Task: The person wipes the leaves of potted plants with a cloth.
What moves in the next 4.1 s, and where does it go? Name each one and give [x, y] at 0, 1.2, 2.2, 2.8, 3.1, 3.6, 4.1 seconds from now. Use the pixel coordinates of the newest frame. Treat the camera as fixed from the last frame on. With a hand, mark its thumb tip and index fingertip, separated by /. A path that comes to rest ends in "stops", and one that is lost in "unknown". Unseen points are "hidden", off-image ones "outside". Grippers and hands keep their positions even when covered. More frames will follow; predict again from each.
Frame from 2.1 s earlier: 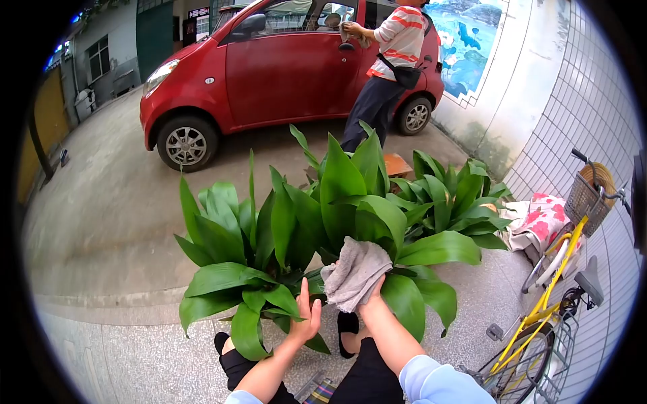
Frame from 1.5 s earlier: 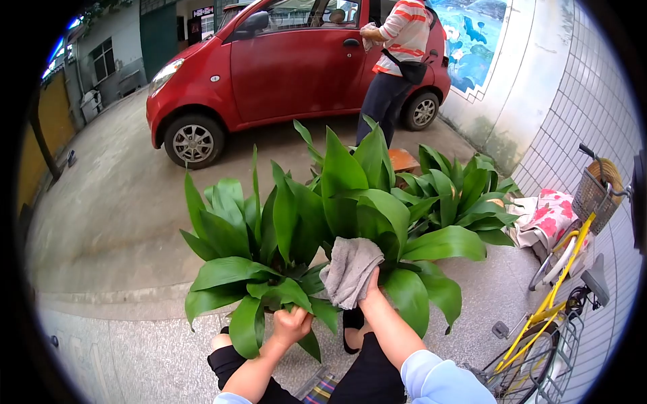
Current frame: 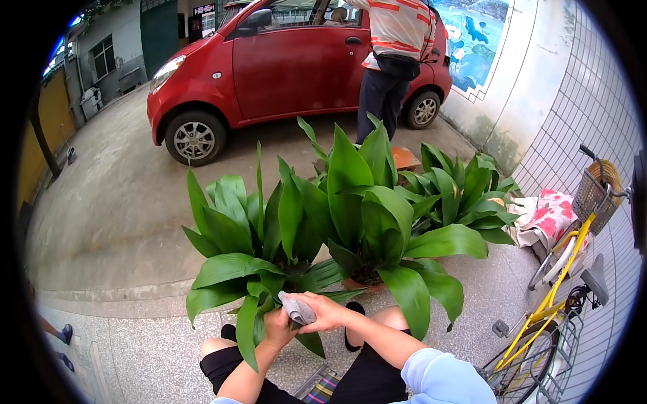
grey cloth: [298, 309] [317, 305] [323, 317] [304, 303] [305, 308] [335, 300] [361, 257]
left hand: [301, 320]/[294, 309] [301, 319]/[290, 293] [298, 318]/[296, 301] [297, 321]/[282, 291] [288, 315]/[267, 283] [294, 308]/[292, 294] [292, 302]/[280, 279]
right hand: [303, 331]/[288, 294] [311, 313]/[303, 302] [323, 316]/[318, 315] [302, 315]/[294, 312] [314, 319]/[298, 305] [356, 285]/[329, 285] [384, 247]/[371, 237]

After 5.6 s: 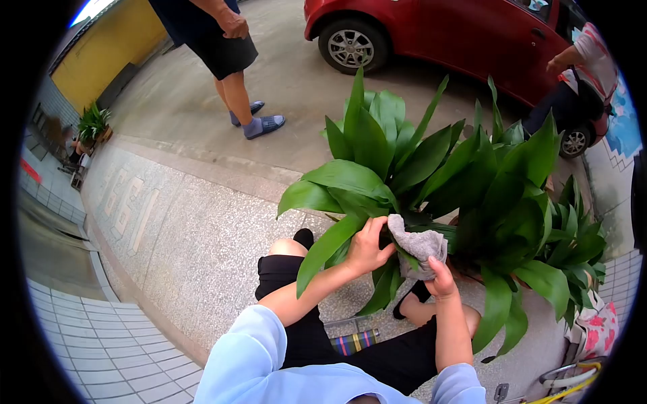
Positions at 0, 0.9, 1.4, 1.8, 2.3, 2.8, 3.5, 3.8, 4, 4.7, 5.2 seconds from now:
grey cloth: [420, 247] [413, 256] [413, 267] [433, 263] [455, 250] [421, 259] [403, 259] [414, 258] [419, 258] [427, 268] [443, 274]
left hand: [393, 242]/[389, 221] [401, 251]/[406, 237] [398, 253]/[405, 238] [402, 254]/[401, 250] [401, 250]/[402, 248] [397, 251]/[401, 248] [407, 262]/[406, 249] [399, 257]/[402, 252] [402, 251]/[404, 247] [398, 249]/[400, 244] [390, 251]/[397, 247]
right hand: [429, 259]/[415, 239] [409, 258]/[422, 233] [411, 268]/[416, 250] [422, 264]/[433, 247] [448, 252]/[458, 237] [415, 275]/[421, 237] [412, 268]/[410, 241] [419, 263]/[422, 244] [419, 265]/[422, 244] [423, 267]/[421, 257] [445, 273]/[444, 264]

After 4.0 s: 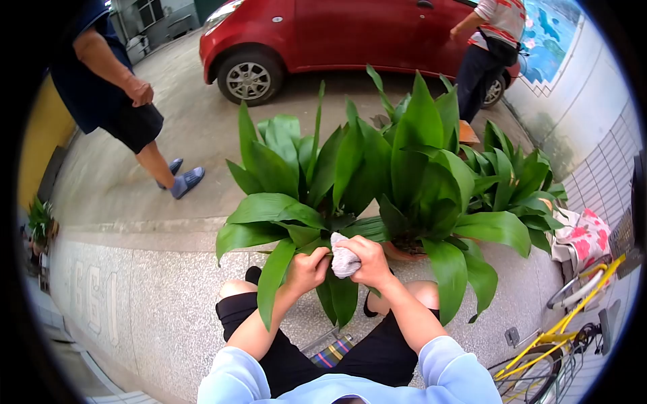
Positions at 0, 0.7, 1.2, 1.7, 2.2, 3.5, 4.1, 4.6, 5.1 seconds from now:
grey cloth: [344, 258] [354, 264] [368, 265] [342, 263] [365, 269] [325, 212] [318, 232] [340, 216] [343, 219]
left hand: [328, 258]/[328, 252] [323, 257]/[323, 252] [319, 261]/[323, 255] [325, 260]/[328, 254] [321, 261]/[326, 253] [291, 207]/[301, 206] [273, 220]/[290, 215] [349, 274]/[342, 245] [344, 269]/[341, 250]
right hand: [347, 264]/[340, 245] [350, 265]/[344, 256] [370, 262]/[366, 256] [341, 267]/[331, 251] [377, 262]/[358, 257] [319, 221]/[319, 205] [311, 225]/[304, 229] [336, 216]/[324, 218] [330, 231]/[330, 225]

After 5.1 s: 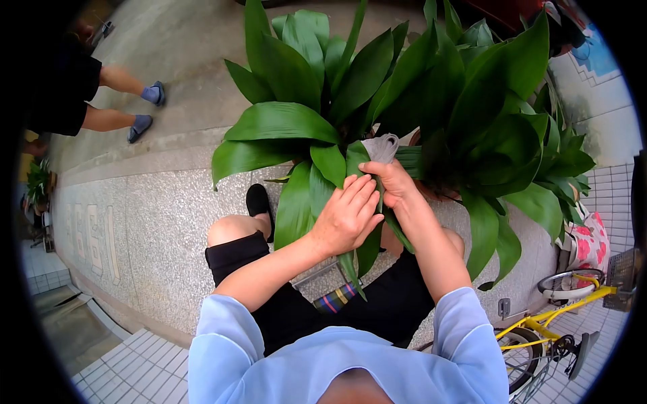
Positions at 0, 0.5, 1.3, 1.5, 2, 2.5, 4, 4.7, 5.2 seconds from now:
grey cloth: [381, 149] [376, 168] [399, 125] [388, 119] [323, 149] [340, 156] [446, 206] [446, 213] [405, 272]
left hand: [377, 218]/[377, 194] [313, 139]/[301, 112] [322, 140]/[332, 124] [344, 203]/[351, 191] [332, 202]/[335, 194] [305, 183]/[309, 174] [429, 165]/[430, 160] [427, 265]/[429, 259] [409, 238]/[412, 241]
right hand: [362, 163]/[362, 153] [367, 158]/[365, 145] [401, 127]/[404, 104] [382, 126]/[385, 99] [318, 158]/[321, 157] [341, 148]/[321, 156] [468, 185]/[453, 178] [430, 212]/[427, 211] [410, 254]/[407, 249]

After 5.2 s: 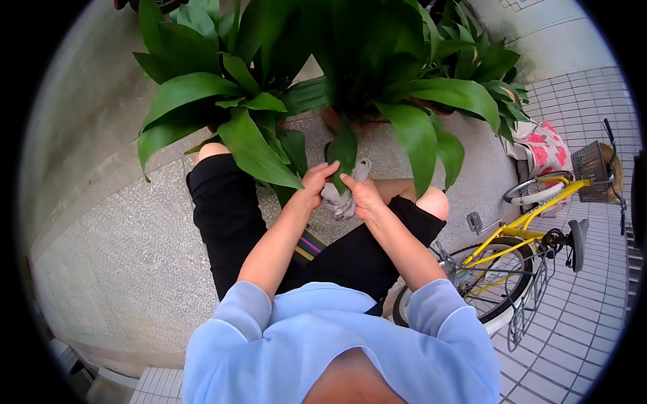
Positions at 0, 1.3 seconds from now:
left hand: [335, 160]/[340, 164] [329, 188]/[334, 175]

